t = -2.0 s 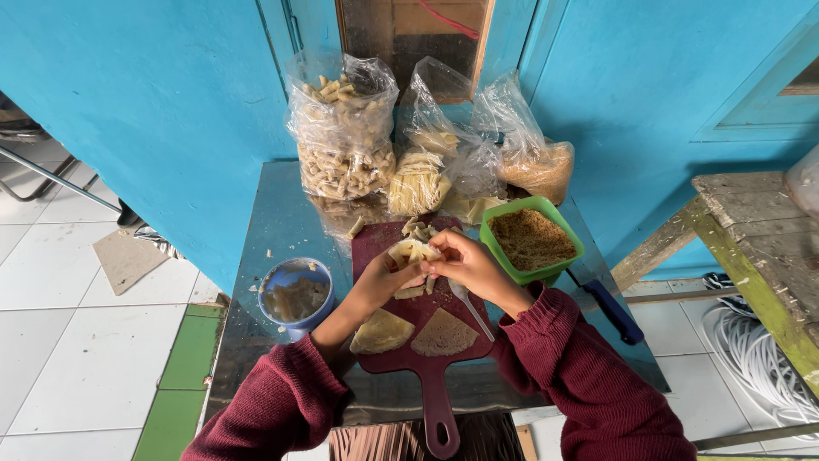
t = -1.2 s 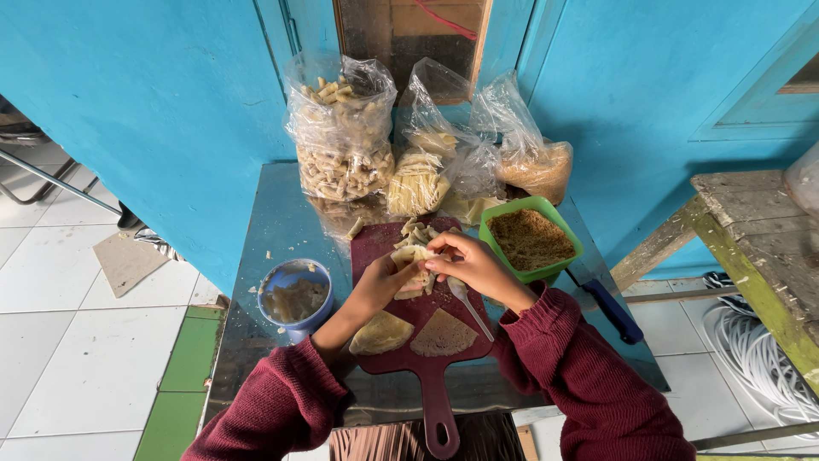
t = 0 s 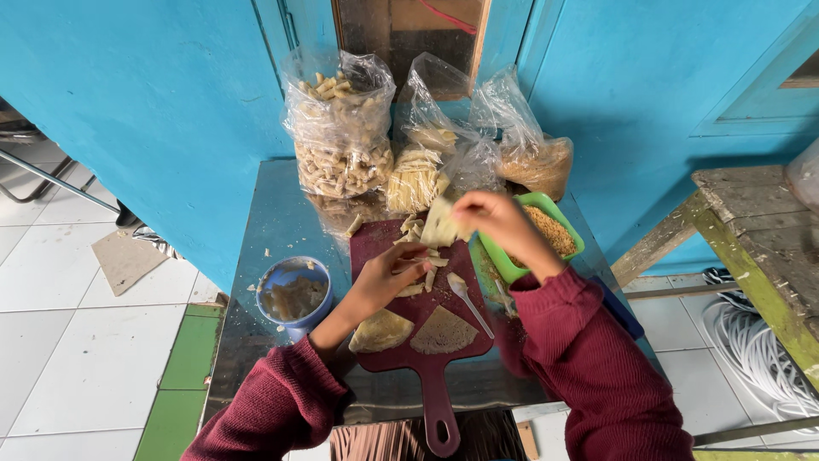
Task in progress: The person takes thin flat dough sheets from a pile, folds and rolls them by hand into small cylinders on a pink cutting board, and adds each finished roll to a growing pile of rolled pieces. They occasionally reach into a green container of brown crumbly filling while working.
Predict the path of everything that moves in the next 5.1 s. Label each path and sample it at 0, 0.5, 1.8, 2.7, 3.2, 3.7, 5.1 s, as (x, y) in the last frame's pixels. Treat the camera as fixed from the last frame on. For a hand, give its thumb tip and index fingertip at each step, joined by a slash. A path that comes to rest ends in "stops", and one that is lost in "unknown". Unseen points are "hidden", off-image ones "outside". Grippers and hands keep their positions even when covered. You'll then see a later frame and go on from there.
white plastic spoon: (468, 302) (468, 302) (468, 302) (468, 302) (459, 295) (459, 297) (462, 282)
torn pale dough piece: (439, 224) (452, 248) (439, 321) (444, 325) (444, 325) hidden hidden
left hand: (423, 267)/(422, 253) (428, 268)/(428, 242) (435, 321)/(430, 314) (413, 282)/(412, 274) (420, 325)/(434, 310) (430, 346)/(443, 320) (428, 349)/(441, 321)
right hand: (456, 217)/(452, 218) (453, 240)/(444, 239) (453, 317)/(452, 312) (460, 268)/(462, 264) (466, 289)/(469, 282) (475, 291)/(468, 280) (481, 294)/(467, 276)

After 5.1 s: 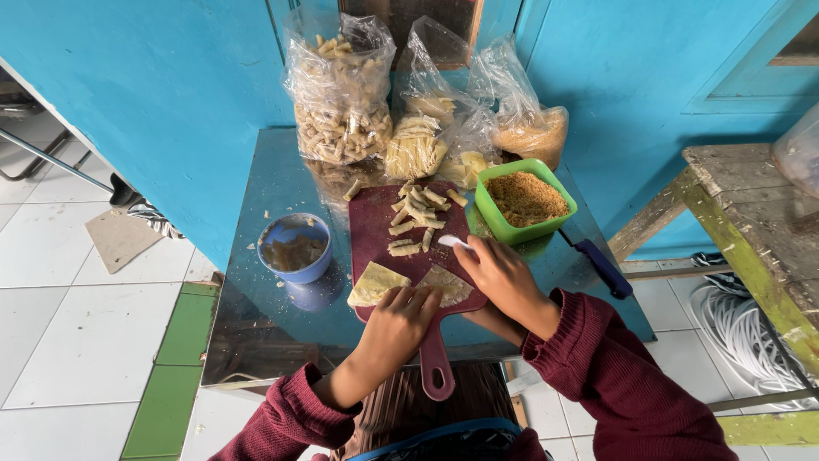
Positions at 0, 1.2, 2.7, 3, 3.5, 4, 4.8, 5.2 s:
left hand: (424, 315)/(436, 288) (411, 302)/(405, 291) (435, 287)/(427, 283) (436, 292)/(432, 292) (438, 294)/(429, 282) (431, 309)/(434, 294) (434, 300)/(434, 292) (440, 306)/(432, 289)
right hand: (476, 264)/(463, 246) (507, 198)/(509, 199) (470, 277)/(474, 274) (463, 290)/(471, 283) (452, 291)/(449, 287) (455, 300)/(448, 295) (451, 324)/(451, 308) (450, 293)/(450, 286)

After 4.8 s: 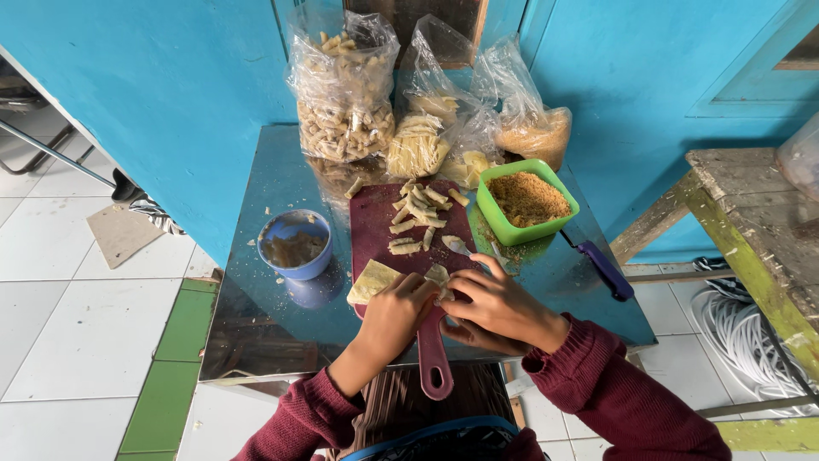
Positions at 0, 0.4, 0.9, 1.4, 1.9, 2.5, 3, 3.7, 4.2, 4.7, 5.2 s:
thin triangular dough sheet: (439, 283) (437, 279) (437, 281) (436, 277) (435, 276) (433, 270) (433, 262) (423, 228) hidden hidden hidden
thin triangular dough sheet: hidden hidden hidden hidden hidden hidden hidden (393, 282) (373, 255) (407, 243) (449, 290)
left hand: (434, 299)/(434, 292) (440, 306)/(432, 288) (434, 283)/(430, 275) (432, 298)/(430, 285) (431, 280)/(426, 272) (429, 279)/(426, 269) (421, 275)/(426, 257) (389, 292)/(384, 278) (363, 257)/(355, 253) (405, 236)/(393, 236) (439, 309)/(446, 282)
right hand: (450, 324)/(451, 308) (450, 293)/(450, 286) (446, 287)/(444, 282) (451, 311)/(449, 296) (446, 284)/(444, 279) (441, 281)/(445, 275) (450, 287)/(439, 262) (416, 231)/(417, 215) (418, 292)/(398, 286) (472, 262)/(474, 250) (478, 265)/(452, 253)

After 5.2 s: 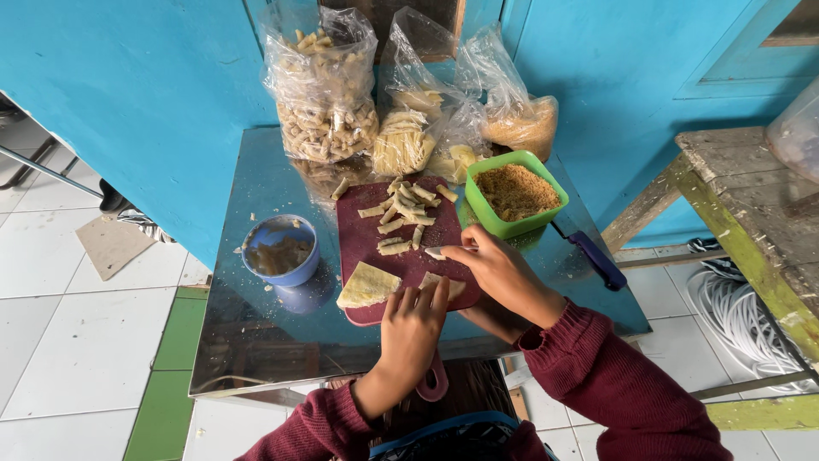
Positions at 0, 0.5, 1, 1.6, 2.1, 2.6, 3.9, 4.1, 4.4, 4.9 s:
white plastic spoon: (440, 254) (447, 270) (442, 258) (443, 255) (454, 253) stops
left hand: (434, 306)/(440, 279) (432, 321)/(438, 294) (433, 321)/(437, 295) (433, 321)/(437, 295) (420, 314)/(422, 293) (420, 297)/(411, 298) (436, 300)/(412, 279) (430, 296)/(412, 283) (418, 298)/(415, 290) (424, 296)/(421, 286)
right hand: (470, 260)/(444, 249) (460, 291)/(439, 276) (464, 299)/(442, 256) (468, 291)/(449, 256) (485, 211)/(488, 208) (508, 210)/(511, 213) (436, 298)/(430, 290) (436, 297)/(432, 292) (444, 296)/(438, 290) (458, 288)/(460, 280)

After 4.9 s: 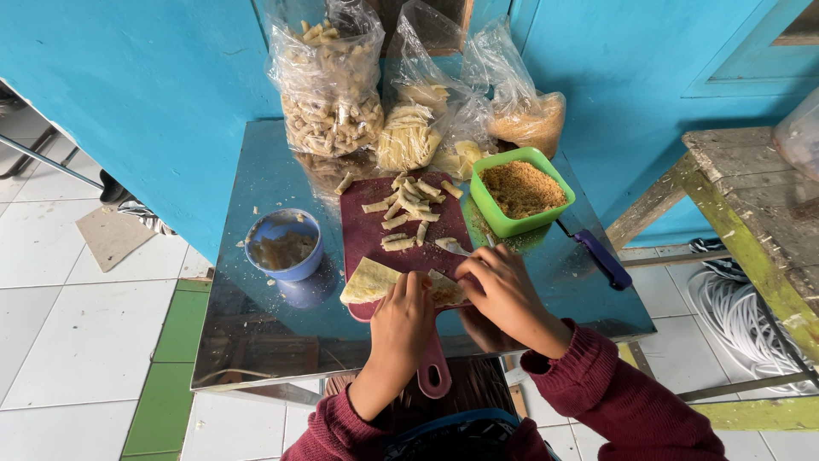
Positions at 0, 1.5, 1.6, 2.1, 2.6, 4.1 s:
thin triangular dough sheet: (444, 289) (436, 284) (436, 284) (433, 281) (435, 279) (433, 274)
right hand: (461, 285)/(463, 277) (447, 316)/(444, 299) (446, 319)/(445, 298) (447, 290)/(445, 285) (443, 313)/(442, 292) (443, 282)/(440, 274)

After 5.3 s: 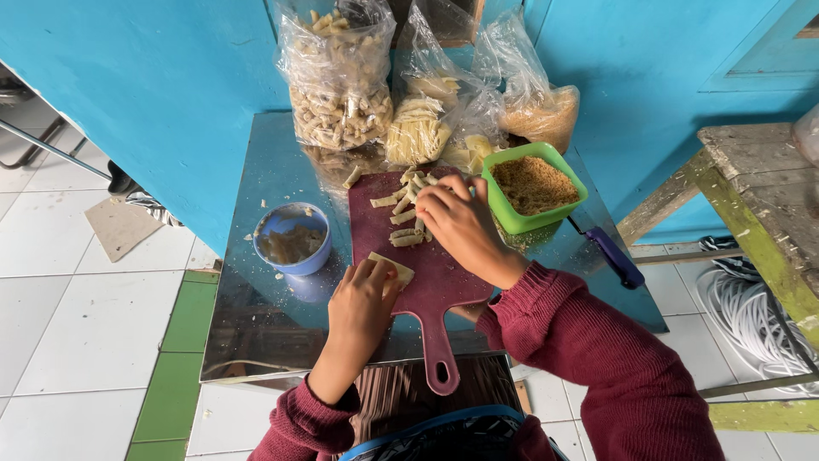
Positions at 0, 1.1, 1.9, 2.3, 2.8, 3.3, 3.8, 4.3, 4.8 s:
white plastic spoon: hidden (453, 240) (458, 251) (451, 262) (452, 268) (465, 237) (475, 257) stops
thin triangular dough sheet: (394, 270) (386, 248) (444, 281) (439, 282) (440, 281) (446, 282) stops
left hand: (399, 283)/(391, 274) (386, 232)/(379, 241) (436, 311)/(443, 292) (435, 314)/(444, 293) (436, 314)/(445, 294) (443, 313)/(449, 295) (422, 297)/(416, 283) (431, 292)/(422, 279) (433, 295)/(422, 281)
right hand: (420, 218)/(425, 209) (459, 243)/(457, 239) (477, 258)/(466, 247) (466, 279)/(454, 262) (457, 301)/(451, 271) (480, 259)/(468, 243) (517, 186)/(523, 185) (512, 199)/(516, 198) (487, 214)/(491, 213)

